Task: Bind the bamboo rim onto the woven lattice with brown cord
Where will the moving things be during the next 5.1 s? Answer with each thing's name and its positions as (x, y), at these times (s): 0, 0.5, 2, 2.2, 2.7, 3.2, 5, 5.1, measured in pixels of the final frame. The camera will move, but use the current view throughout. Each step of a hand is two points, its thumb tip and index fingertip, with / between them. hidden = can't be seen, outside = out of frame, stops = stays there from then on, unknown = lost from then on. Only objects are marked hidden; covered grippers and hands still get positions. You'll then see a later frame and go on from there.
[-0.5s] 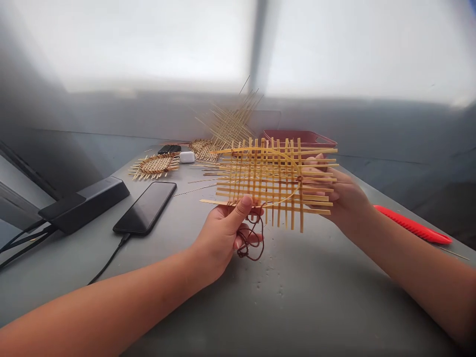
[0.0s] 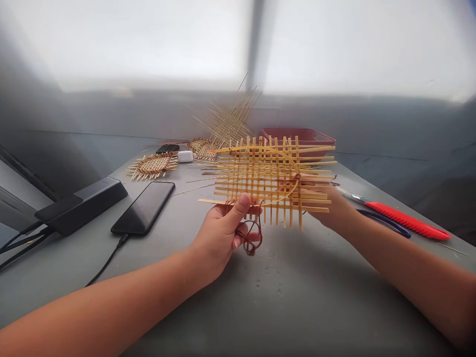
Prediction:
woven bamboo lattice with curved rim: (269, 180) (269, 181) (265, 178) (256, 174) (261, 175) (267, 180) (251, 184) (248, 182)
brown cord: (251, 233) (257, 210) (288, 212) (284, 210) (279, 208) hidden (276, 221) (275, 222)
left hand: (255, 193)/(254, 206) (258, 195)/(256, 209) (252, 193)/(252, 202) (249, 190)/(249, 199) (251, 192)/(251, 202) (256, 194)/(256, 205) (253, 192)/(251, 188) (250, 191)/(248, 188)
right hand: (281, 185)/(280, 185) (292, 165)/(293, 181) (283, 180)/(284, 189) (272, 201)/(278, 206) (266, 206)/(274, 210) unknown

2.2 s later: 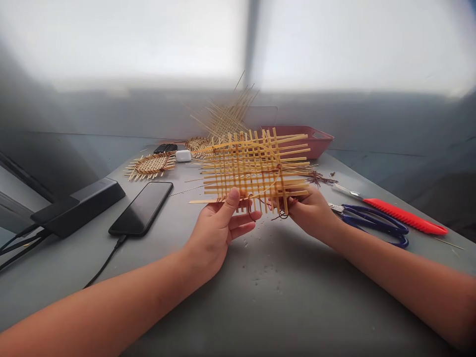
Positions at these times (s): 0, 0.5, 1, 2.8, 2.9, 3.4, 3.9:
woven bamboo lattice with curved rim: (253, 173) (258, 173) (264, 178) (248, 183) (245, 181) (235, 194) (236, 199)
brown cord: (281, 208) (277, 206) hidden (274, 221) (273, 221) (279, 227) (293, 245)
left hand: (245, 188)/(246, 198) (246, 190)/(248, 200) (252, 192)/(252, 203) (249, 191)/(247, 187) (246, 190)/(244, 187) (236, 191)/(240, 197) (248, 198)/(252, 225)

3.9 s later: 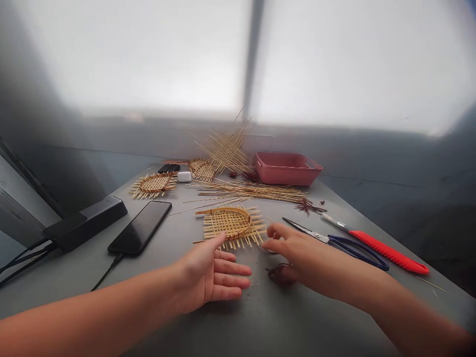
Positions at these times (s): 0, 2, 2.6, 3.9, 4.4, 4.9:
brown cord: (280, 274) hidden (290, 274) stops
right hand: (288, 270)/(275, 267) (183, 180)/(182, 173) (193, 178)/(195, 174) unknown

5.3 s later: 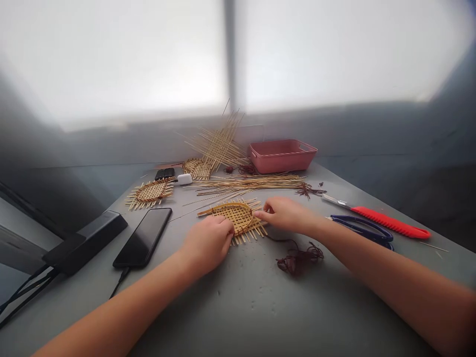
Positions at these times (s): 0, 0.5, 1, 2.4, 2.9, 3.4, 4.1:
woven bamboo lattice with curved rim: (237, 220) (240, 214) (248, 192) (246, 198) (242, 214) (240, 224) (240, 224)
left hand: (231, 231)/(231, 238) (225, 230)/(229, 236) (245, 229)/(235, 234) (244, 229)/(234, 256) unknown
right hand: (254, 214)/(267, 217) (252, 205)/(249, 208) (263, 195)/(261, 193) (259, 211)/(269, 221) (260, 221)/(275, 238) (235, 222)/(233, 210) (186, 174)/(188, 172)

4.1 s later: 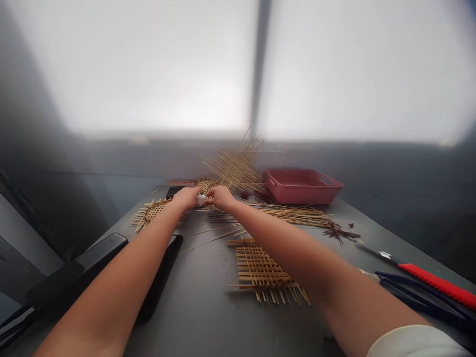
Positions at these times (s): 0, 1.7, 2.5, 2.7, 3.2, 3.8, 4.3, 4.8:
white earbud case: (201, 200) (192, 195) (195, 196) (195, 195) (196, 196) (194, 195) (195, 194) (196, 199)

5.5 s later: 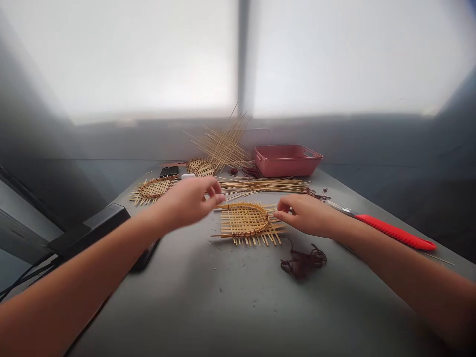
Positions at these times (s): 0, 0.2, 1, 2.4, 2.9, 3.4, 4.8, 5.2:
woven bamboo lattice with curved rim: (248, 222) (248, 222) (249, 189) (239, 200) (234, 193) (230, 198) (227, 200) (226, 202)
brown cord: (303, 262) (303, 262) (303, 262) (292, 273) (293, 270) (292, 271) (294, 262) (289, 256)
left hand: (223, 198)/(216, 198) (235, 242)/(222, 234) (220, 209)/(227, 206) (227, 220)/(242, 223) (236, 223)/(238, 217) (230, 216)/(233, 217) stops
right hand: (273, 212)/(282, 217) (277, 217)/(289, 225) (285, 196)/(290, 198) (257, 226)/(274, 235) (256, 232)/(271, 240) (257, 234)/(268, 243) (275, 233)/(281, 237) (275, 222)/(279, 224)

